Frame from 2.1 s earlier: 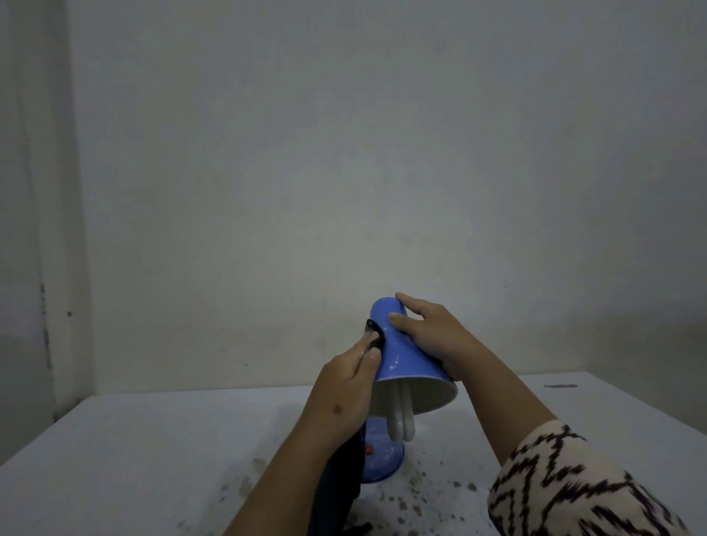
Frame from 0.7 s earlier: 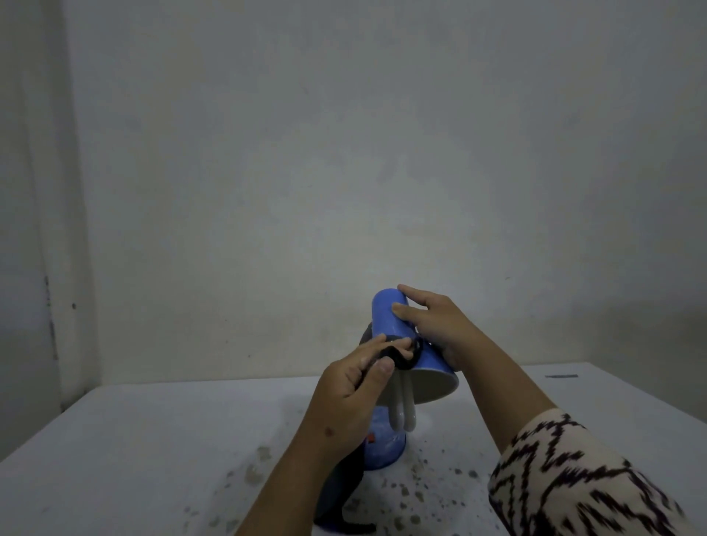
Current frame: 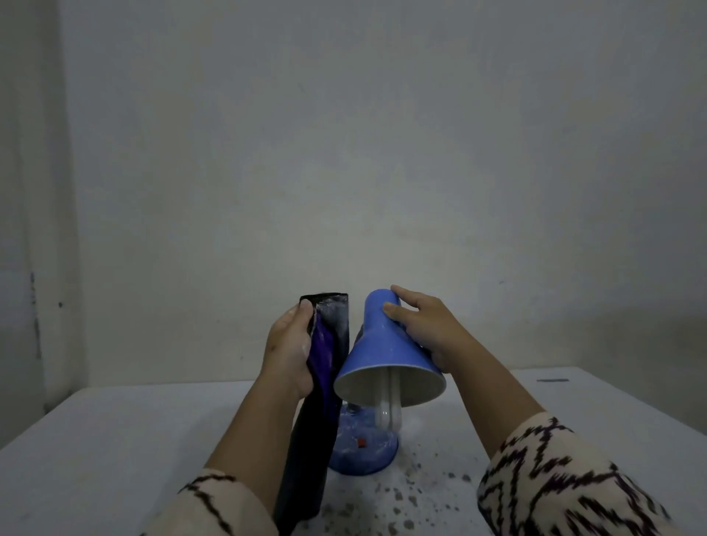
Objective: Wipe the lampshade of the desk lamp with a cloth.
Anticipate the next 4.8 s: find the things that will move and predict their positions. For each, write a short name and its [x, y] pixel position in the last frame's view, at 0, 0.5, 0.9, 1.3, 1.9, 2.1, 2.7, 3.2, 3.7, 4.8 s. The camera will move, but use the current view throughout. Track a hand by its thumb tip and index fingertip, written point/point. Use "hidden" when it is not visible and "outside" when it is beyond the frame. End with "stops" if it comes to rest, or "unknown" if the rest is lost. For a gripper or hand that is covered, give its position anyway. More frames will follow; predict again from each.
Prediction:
dark grey and purple cloth: [318, 409] [333, 432] [340, 457] [346, 474] [349, 463] [345, 456] [348, 477] [332, 448] [338, 441] [325, 390]
left hand: [311, 299]/[334, 303] [345, 322]/[368, 327] [352, 341]/[378, 335] [330, 354]/[357, 356] [353, 327]/[374, 338] [354, 319]/[373, 334] [375, 335]/[403, 336] [328, 334]/[357, 342] [328, 314]/[352, 319] [320, 269]/[344, 279]
right hand: [384, 301]/[390, 283] [385, 301]/[390, 284] [385, 302]/[390, 284] [387, 301]/[392, 283] [383, 303]/[390, 284] [382, 302]/[390, 284] [384, 309]/[387, 288] [385, 307]/[389, 288] [384, 300]/[379, 312] [375, 283]/[381, 309]

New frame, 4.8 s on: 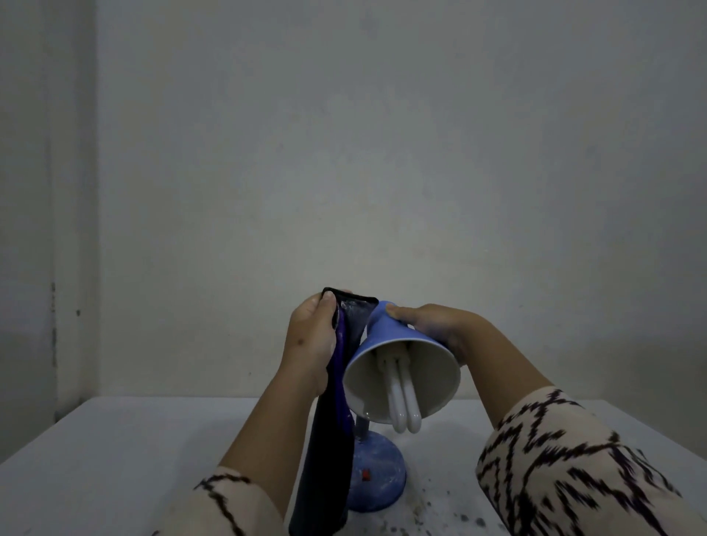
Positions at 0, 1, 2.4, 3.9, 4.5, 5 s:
blue desk lamp: [395, 376] [400, 366] [401, 370] [433, 366] [398, 369] [395, 370]
dark grey and purple cloth: [330, 420] [333, 425] [346, 432] [397, 432] [360, 444] [342, 442]
left hand: [330, 291]/[354, 301] [360, 299]/[392, 306] [353, 309]/[377, 311] [382, 318]/[416, 323] [330, 346]/[358, 352] [340, 329]/[362, 342]

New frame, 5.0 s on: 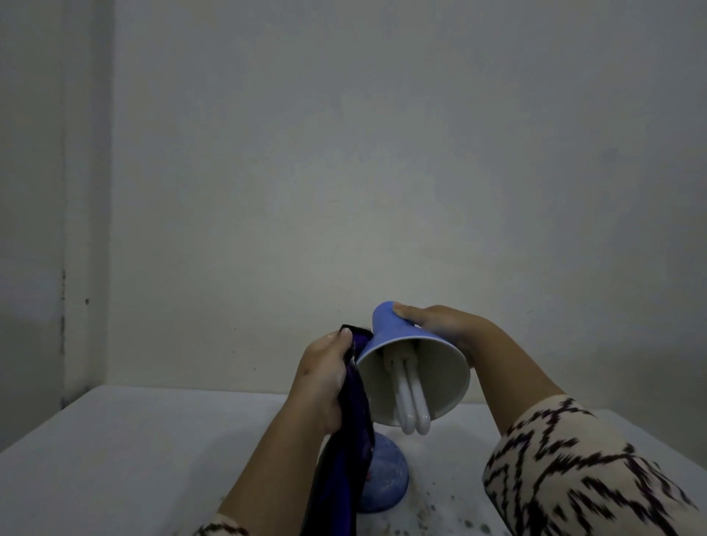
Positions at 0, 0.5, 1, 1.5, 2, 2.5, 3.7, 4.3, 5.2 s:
dark grey and purple cloth: [350, 442] [377, 463] [365, 498] outside outside [561, 533] [448, 446] [481, 447] [478, 452]
left hand: [350, 328]/[373, 342] [363, 392]/[370, 361] [339, 443]/[343, 400] [413, 484]/[413, 447] [493, 467]/[452, 438] [548, 319]/[569, 350] [385, 322]/[412, 344] [389, 319]/[410, 341] [387, 323]/[409, 348]
right hand: [394, 303]/[395, 333] [397, 304]/[400, 328] [401, 303]/[404, 329] [453, 323]/[450, 345] [505, 410]/[516, 429] [541, 406]/[516, 397] [440, 326]/[426, 311] [464, 345]/[441, 334] [466, 353]/[431, 351]

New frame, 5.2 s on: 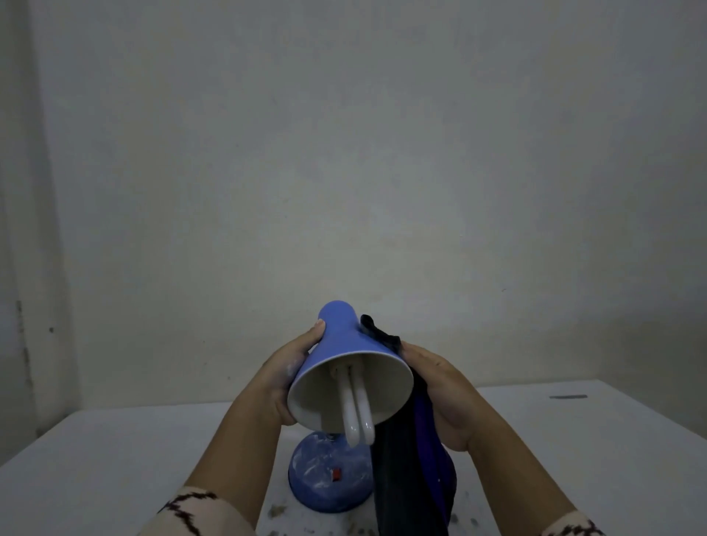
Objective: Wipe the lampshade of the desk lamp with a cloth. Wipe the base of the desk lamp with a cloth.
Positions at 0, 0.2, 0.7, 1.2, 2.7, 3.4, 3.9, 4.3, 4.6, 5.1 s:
dark grey and purple cloth: [413, 448] [413, 451] [413, 470] [417, 507] [480, 520] [474, 517] [471, 517] [469, 513] [472, 513] [462, 494]
left hand: [327, 323]/[354, 344] [326, 323]/[353, 344] [321, 321]/[347, 346] [312, 336]/[332, 361] [340, 483]/[307, 444] [347, 493]/[308, 446] [346, 491]/[307, 444] [347, 498]/[311, 445] [347, 498]/[313, 445] [345, 488]/[314, 442]
right hand: [398, 346]/[369, 346] [401, 346]/[372, 358] [382, 354]/[365, 386] [385, 404]/[374, 420] [382, 458]/[384, 444] [364, 460]/[357, 452] [356, 469]/[350, 454] [354, 471]/[350, 460] [359, 469]/[351, 450] [355, 447]/[351, 441]

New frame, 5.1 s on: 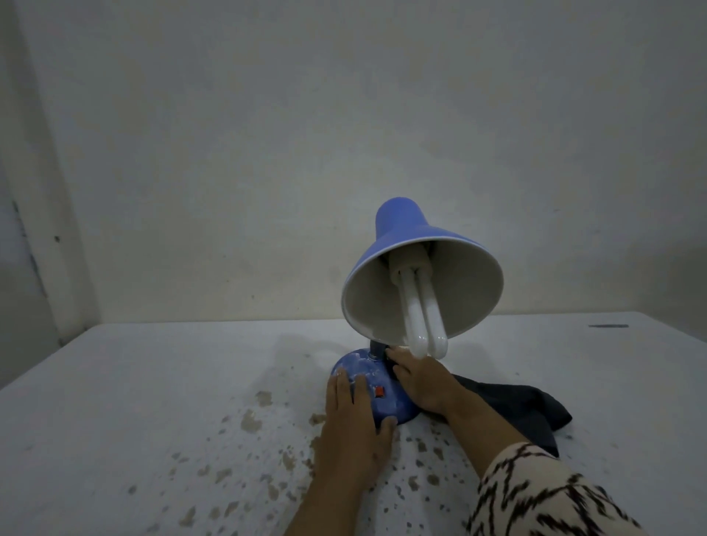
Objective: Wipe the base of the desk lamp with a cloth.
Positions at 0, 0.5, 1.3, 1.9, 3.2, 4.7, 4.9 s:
dark grey and purple cloth: [511, 409] [508, 418] [511, 408] [515, 422] [506, 431] [509, 425] [514, 424]
left hand: [390, 400]/[354, 356] [386, 402]/[354, 358] [385, 401]/[354, 357] [386, 402]/[357, 358] [362, 396]/[354, 365] [370, 410]/[355, 361] [370, 405]/[357, 366]
right hand: [395, 364]/[388, 358] [391, 407]/[382, 373] [393, 358]/[390, 362] [412, 395]/[395, 374] [390, 424]/[372, 410] [382, 378]/[372, 378] [399, 368]/[391, 375]

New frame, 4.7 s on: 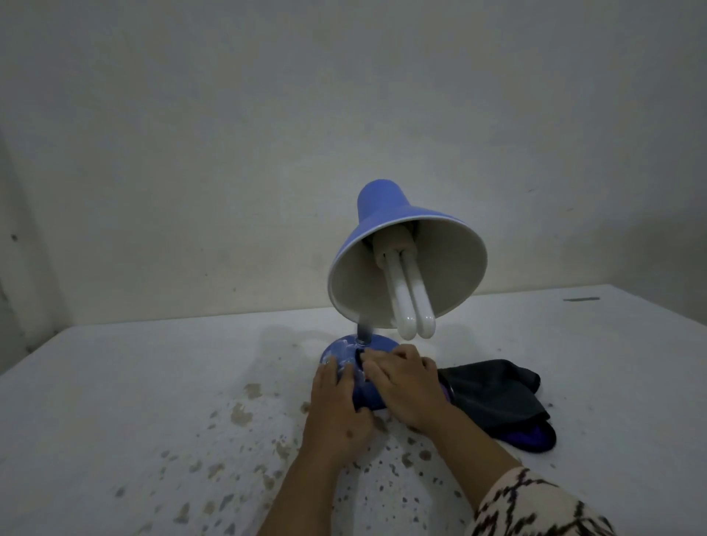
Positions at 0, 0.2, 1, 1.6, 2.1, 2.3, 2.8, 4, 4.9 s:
dark grey and purple cloth: [495, 398] [500, 397] [497, 395] [493, 402] [499, 399] [502, 398] [493, 381] [488, 399] [517, 398]
right hand: [371, 362]/[361, 362] [387, 351]/[379, 358] [387, 351]/[379, 359] [387, 396]/[366, 375] [398, 379]/[381, 360] [402, 364]/[386, 351] [382, 340]/[380, 340] [377, 398]/[361, 395] [428, 371]/[410, 365]

